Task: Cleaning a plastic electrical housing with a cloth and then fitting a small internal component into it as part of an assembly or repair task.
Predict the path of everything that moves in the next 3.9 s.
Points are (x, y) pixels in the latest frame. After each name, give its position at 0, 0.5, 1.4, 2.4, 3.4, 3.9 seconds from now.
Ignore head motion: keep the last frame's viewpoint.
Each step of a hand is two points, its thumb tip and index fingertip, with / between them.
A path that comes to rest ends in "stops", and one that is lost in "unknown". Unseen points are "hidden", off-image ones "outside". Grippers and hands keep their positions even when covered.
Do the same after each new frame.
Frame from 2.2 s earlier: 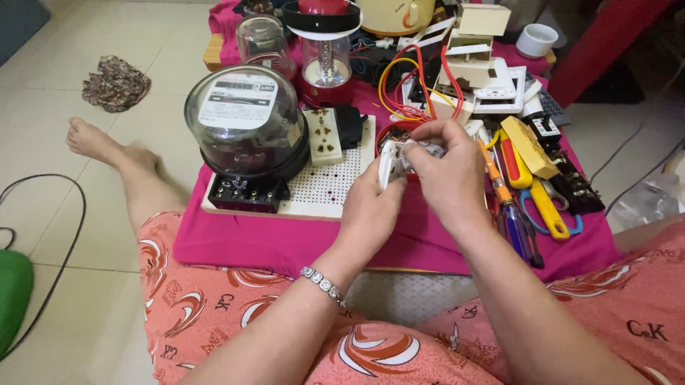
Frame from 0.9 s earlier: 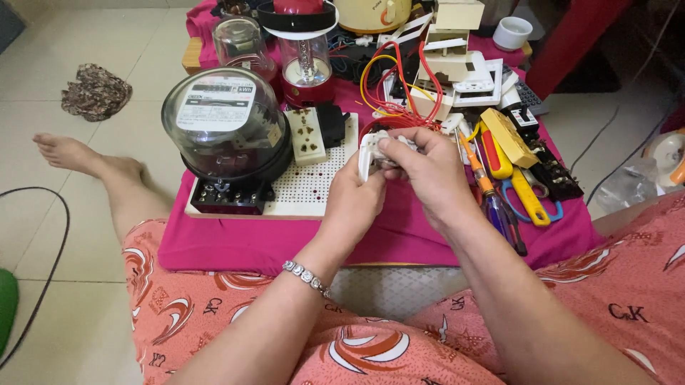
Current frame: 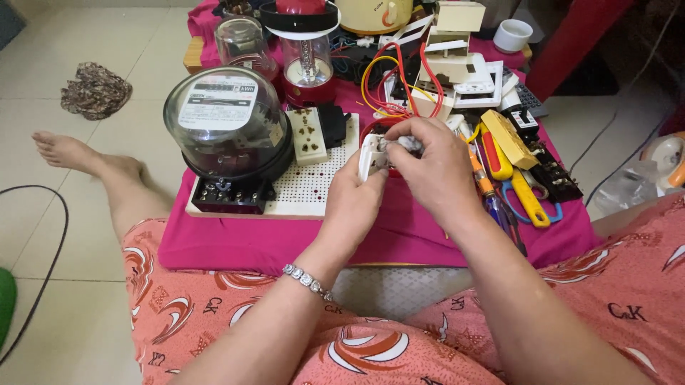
white plastic socket housing: (372, 160) (374, 176) (374, 179) (372, 181) (338, 163) (364, 176)
small gray-white cloth: (407, 144) (410, 143) (384, 147) (405, 144) (387, 166) (392, 162)
left hand: (386, 173)/(379, 148) (386, 175)/(383, 160) (388, 177)/(389, 170) (371, 153)/(373, 158) (330, 134)/(334, 141) (361, 144)/(364, 152)
right hand: (389, 151)/(387, 139) (392, 150)/(390, 138) (368, 151)/(363, 138) (386, 146)/(393, 133) (362, 173)/(365, 165) (382, 143)/(378, 151)

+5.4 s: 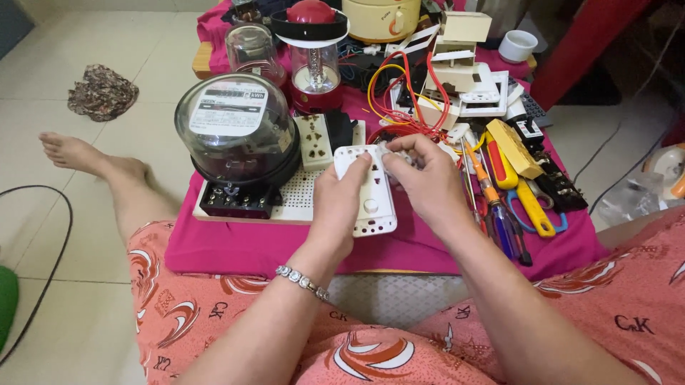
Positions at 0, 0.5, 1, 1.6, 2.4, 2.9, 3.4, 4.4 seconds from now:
white plastic socket housing: (368, 189) (365, 191) (337, 175) (333, 151) (355, 158) (339, 158) (353, 146) (342, 140)
small gray-white cloth: (398, 159) (396, 165) (377, 198) (379, 187) (388, 175) (379, 191) (409, 154) (399, 160)
left hand: (366, 158)/(369, 167) (361, 161)/(365, 169) (328, 144)/(330, 154) (314, 114)/(321, 127) (338, 121)/(330, 115) (328, 125)/(314, 118) (350, 146)/(346, 142) (368, 155)/(339, 130)
right hand: (386, 161)/(388, 150) (385, 163)/(385, 159) (367, 179)/(365, 189) (368, 166)/(365, 181) (376, 143)/(370, 157) (365, 167)/(367, 182) (396, 151)/(402, 152) (387, 164)/(391, 154)

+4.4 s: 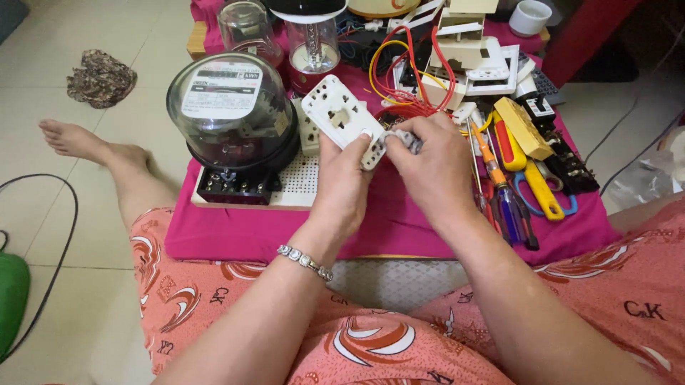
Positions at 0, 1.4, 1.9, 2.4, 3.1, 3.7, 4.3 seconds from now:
small gray-white cloth: (402, 140) (392, 148) (386, 154) (400, 143) (398, 142) (395, 132) (385, 152)
left hand: (370, 135)/(339, 110) (357, 125)/(334, 106) (355, 122)/(328, 105) (362, 123)/(340, 103) (335, 123)/(331, 120) (335, 115)/(350, 125) (343, 104)/(341, 109)
right hand: (390, 144)/(394, 134) (376, 151)/(385, 145) (371, 156)/(374, 154) (391, 144)/(396, 139) (389, 141)/(391, 134) (383, 132)/(395, 115) (371, 152)/(382, 137)

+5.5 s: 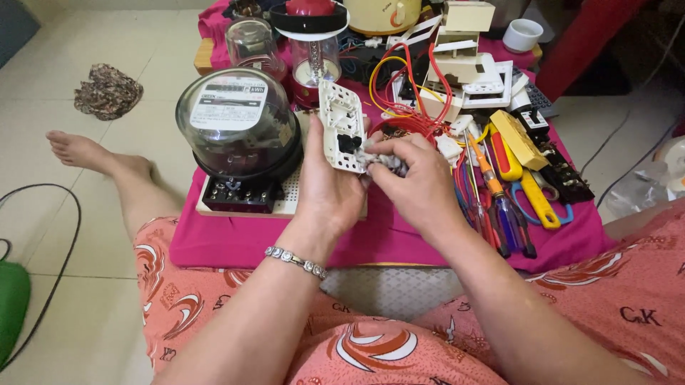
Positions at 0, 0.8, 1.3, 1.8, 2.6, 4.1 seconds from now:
white plastic socket housing: (344, 127) (344, 129) (346, 129) (355, 131) (366, 138) (351, 136)
small gray-white cloth: (382, 161) (372, 171) (383, 167) (385, 163) (398, 150) (387, 160)
left hand: (301, 109)/(358, 111) (311, 127)/(360, 127) (313, 114)/(359, 114) (320, 116)/(361, 116) (334, 123)/(373, 126) (320, 122)/(358, 122)
right hand: (372, 172)/(368, 151) (353, 175)/(349, 161) (370, 172)/(366, 162) (373, 169)/(369, 155) (384, 159)/(386, 144) (370, 167)/(372, 154)

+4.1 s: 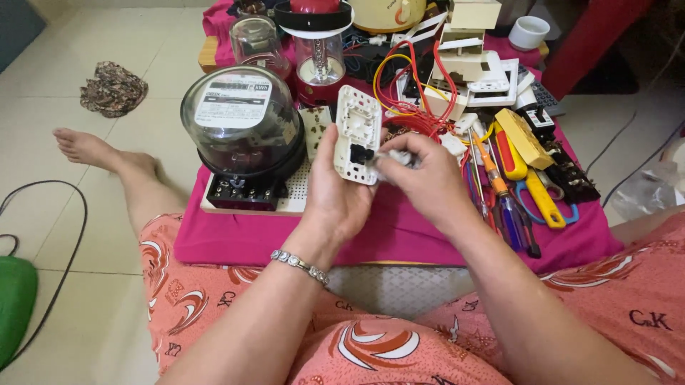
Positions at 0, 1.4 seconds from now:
white plastic socket housing: (358, 135) (382, 153)
small gray-white cloth: (394, 159) (419, 151)
left hand: (327, 120)/(364, 121) (361, 131)/(382, 144)
right hand: (377, 167)/(379, 153) (408, 158)/(409, 143)

